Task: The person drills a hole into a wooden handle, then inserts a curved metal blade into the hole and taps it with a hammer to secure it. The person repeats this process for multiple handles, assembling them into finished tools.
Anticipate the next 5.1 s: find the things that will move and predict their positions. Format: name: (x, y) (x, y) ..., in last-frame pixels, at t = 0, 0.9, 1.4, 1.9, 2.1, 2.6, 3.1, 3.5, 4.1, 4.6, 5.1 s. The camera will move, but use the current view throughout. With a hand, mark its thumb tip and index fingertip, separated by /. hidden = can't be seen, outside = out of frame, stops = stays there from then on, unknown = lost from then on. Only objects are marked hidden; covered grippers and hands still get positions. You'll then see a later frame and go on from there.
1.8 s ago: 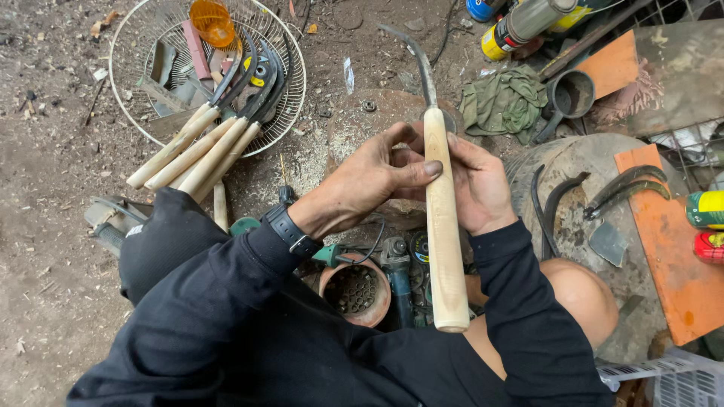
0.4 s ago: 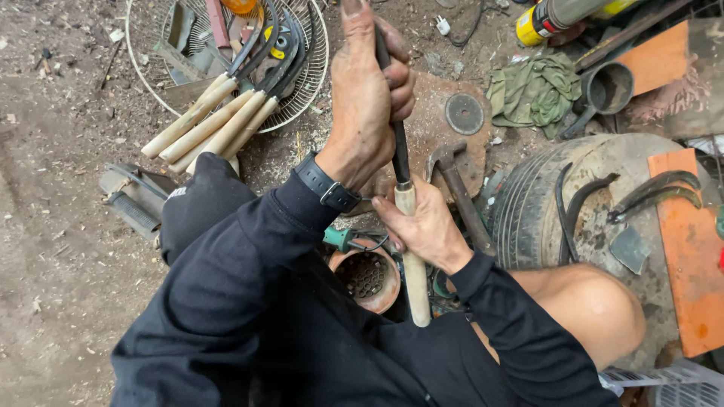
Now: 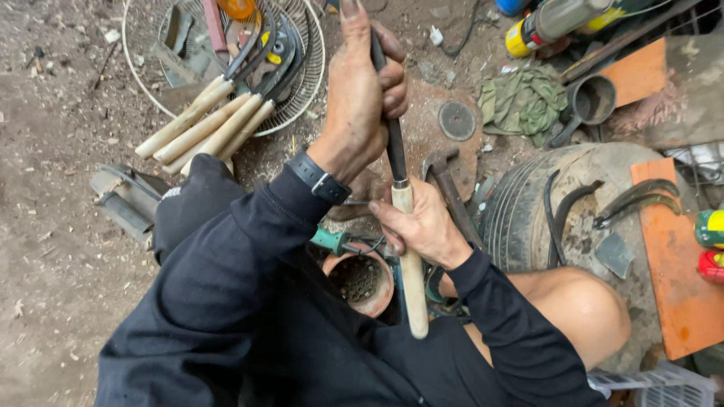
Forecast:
curved blade tool with wooden handle: (400, 184) (458, 214) (257, 77) (231, 97) stops
wooden handle: (235, 193) (235, 193) (235, 193) (235, 193) (235, 193) (253, 163) (422, 124) (407, 123) (382, 118) (367, 126) (370, 94)
left hand: (345, 5)/(394, 52) (445, 198)/(432, 182) (259, 105)/(245, 88) (221, 123)/(209, 107) (239, 127)/(240, 122) (233, 191)/(226, 174) (361, 165)/(365, 135) (371, 113)/(376, 97) (364, 104)/(377, 96) (373, 89)/(382, 107) (369, 91)/(393, 100)
right hand: (374, 208)/(389, 213) (469, 143)/(462, 152) (392, 185)/(390, 167) (413, 194)/(412, 176) (422, 195)/(419, 172) (435, 198)/(435, 180) (402, 232)/(401, 207) (390, 232)/(389, 216) (385, 225)/(369, 207) (378, 262)/(369, 248) (356, 284)/(353, 277)

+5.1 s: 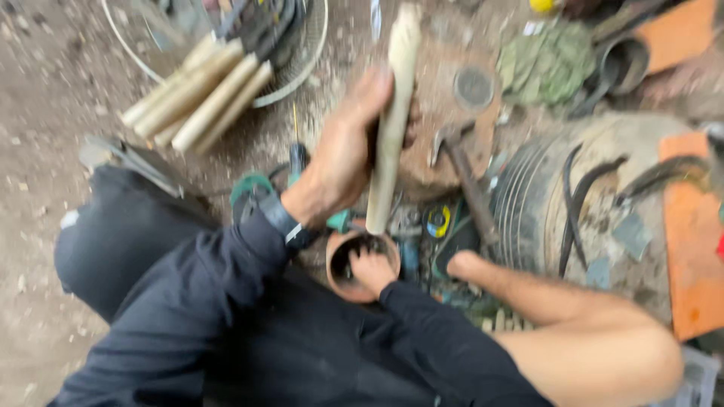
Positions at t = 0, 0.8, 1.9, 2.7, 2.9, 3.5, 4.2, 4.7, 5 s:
wooden handle: (393, 120) (441, 138) (402, 177) (434, 116) (437, 114) (439, 115) (443, 115) (446, 116) (431, 117)
small metal ferrule ring: hidden hidden (486, 166) (446, 96) (449, 100) (450, 100) (453, 102) (456, 103) (445, 67)
claw hammer: (468, 183) (468, 183) (468, 183) (517, 139) outside outside (494, 133) (602, 118) (526, 166)
left hand: (382, 72)/(410, 80) (442, 148)/(449, 112) (450, 186)/(461, 153) (468, 110)/(455, 119) (468, 116)/(456, 119) (462, 119)/(449, 121) (467, 120)/(453, 122) (467, 121)/(452, 124) (468, 103)/(450, 95)
right hand: (360, 262)/(357, 255) (472, 195)/(466, 171) (482, 172)/(476, 152) (501, 146)/(516, 129) (668, 140)/(709, 109) (647, 121)/(715, 90) (514, 149)/(553, 110) (548, 129)/(584, 96) (499, 166)/(510, 147)

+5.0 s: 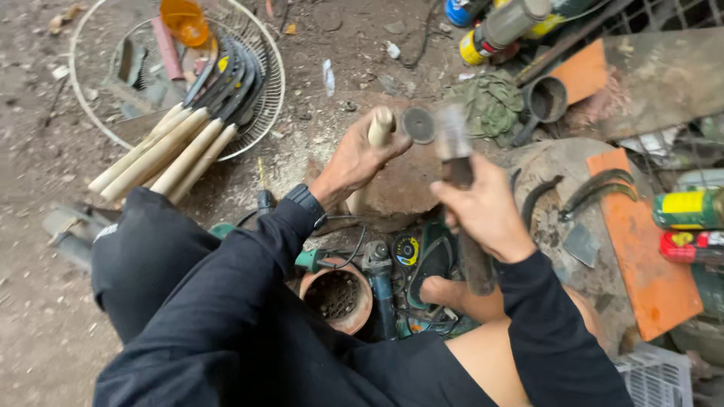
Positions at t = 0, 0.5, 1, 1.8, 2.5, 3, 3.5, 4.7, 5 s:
wooden handle: (373, 153) (388, 141) (386, 141) (384, 142) (393, 140) (386, 150) (379, 159) (376, 154) (383, 145)
small metal ferrule ring: (385, 114) (400, 122) (398, 126) (394, 132) (405, 124) (393, 105) (382, 86) (394, 107) (393, 132)
claw hammer: (462, 187) (499, 164) (426, 165) (473, 178) (475, 195) (430, 148) (475, 184) (462, 188) (503, 136)
left hand: (408, 141)/(393, 136) (423, 144)/(417, 144) (413, 152)/(415, 150) (415, 145)/(416, 138) (424, 143)/(423, 135) (420, 158)/(413, 155) (415, 129)/(402, 127) (415, 138)/(411, 133) (416, 147)/(417, 143)
right hand: (438, 188)/(445, 172) (464, 166)/(490, 139) (426, 180)/(438, 144) (448, 169)/(456, 150) (441, 182)/(452, 156) (430, 159)/(434, 123) (446, 162)/(455, 154) (437, 162)/(439, 142) (469, 141)/(488, 125)

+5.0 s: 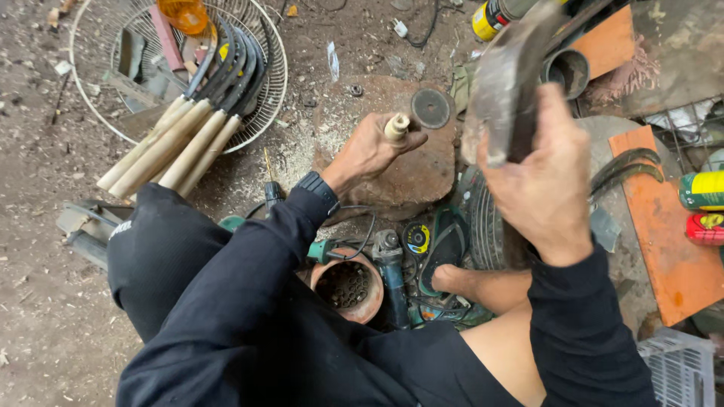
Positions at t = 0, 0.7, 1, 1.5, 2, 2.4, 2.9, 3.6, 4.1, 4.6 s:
wooden handle: (391, 136) (382, 151) (385, 152) (396, 148) (343, 137) (347, 127) (286, 104) (217, 89) (219, 75) (233, 103)
small metal ferrule ring: (402, 122) (388, 70) (394, 65) (421, 112) (372, 131) (361, 155) (320, 119) (275, 106) (284, 135) (299, 136)
claw hammer: hidden (512, 205) (492, 234) (444, 170) (409, 183) stops
green electric drill: (300, 241) (300, 241) (300, 241) (300, 241) (300, 241) (275, 209) (353, 185) (458, 265) (430, 268) (425, 265)
left hand: (426, 137)/(426, 133) (422, 120)/(407, 115) (427, 121)/(418, 112) (428, 157)/(414, 145) (362, 154)/(345, 127) (346, 152)/(364, 118) (319, 125)/(311, 85) (261, 105)/(267, 83) (271, 102)/(286, 93) (274, 133)/(286, 122)
right hand: (480, 130)/(501, 112) (459, 155)/(468, 142) (449, 164)/(456, 148) (425, 169)/(433, 152) (346, 246)/(351, 226) (288, 243)/(280, 223) (373, 234)/(360, 208) (450, 274)/(448, 241) (434, 279)/(431, 248) (428, 286)/(431, 258)

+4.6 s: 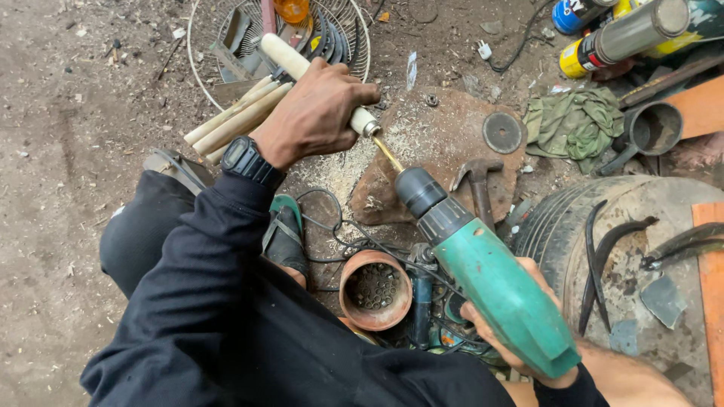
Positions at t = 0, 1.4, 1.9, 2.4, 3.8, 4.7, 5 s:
wooden handle: (320, 85) (329, 99) (320, 84) (329, 98) (328, 98) (327, 110) (344, 114)
small metal ferrule ring: (372, 129) (374, 140) (375, 149) (375, 155) (374, 164) (387, 146) (385, 143)
green electric drill: (490, 279) (519, 267) (508, 271) (532, 263) (537, 262) (545, 265) (551, 267)
left hand: (350, 121)/(363, 113) (360, 134)/(380, 126) (372, 127)/(373, 131) (366, 141)/(378, 141) (373, 139)/(376, 147) (379, 148)/(379, 136) (380, 162)/(381, 146)
right hand: (468, 307)/(479, 279) (485, 310)/(482, 269) (483, 316)/(481, 290) (501, 309)/(496, 299) (504, 312)/(492, 287) (505, 312)/(497, 283) (511, 314)/(504, 286)

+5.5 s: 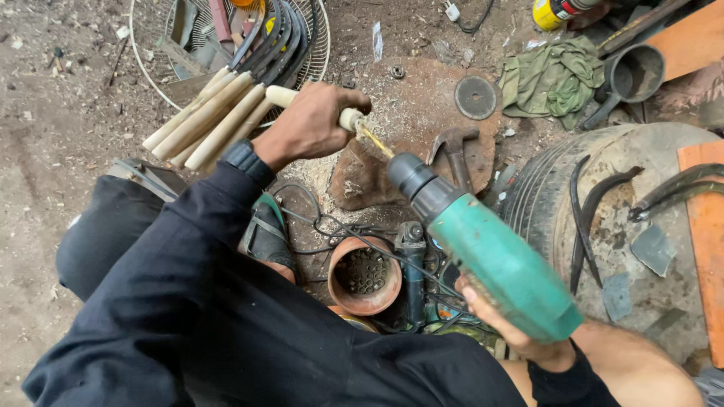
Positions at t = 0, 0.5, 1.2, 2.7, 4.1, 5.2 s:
wooden handle: (315, 107) (296, 91) (319, 98) (311, 98) (330, 112) (336, 116)
small metal ferrule ring: (359, 122) (359, 132) (360, 133) (359, 146) (367, 131) (375, 64)
green electric drill: (489, 254) (474, 254) (511, 243) (520, 243) (483, 267) (498, 177)
left hand: (344, 123)/(371, 112) (339, 123)/(355, 120) (353, 136)/(364, 133) (357, 138)/(361, 142) (346, 134)/(373, 127) (373, 111)/(367, 84)
right hand: (466, 294)/(468, 262) (457, 293)/(464, 269) (489, 288)/(486, 242) (498, 287)/(488, 251) (461, 307)/(465, 282) (473, 225)/(489, 192)

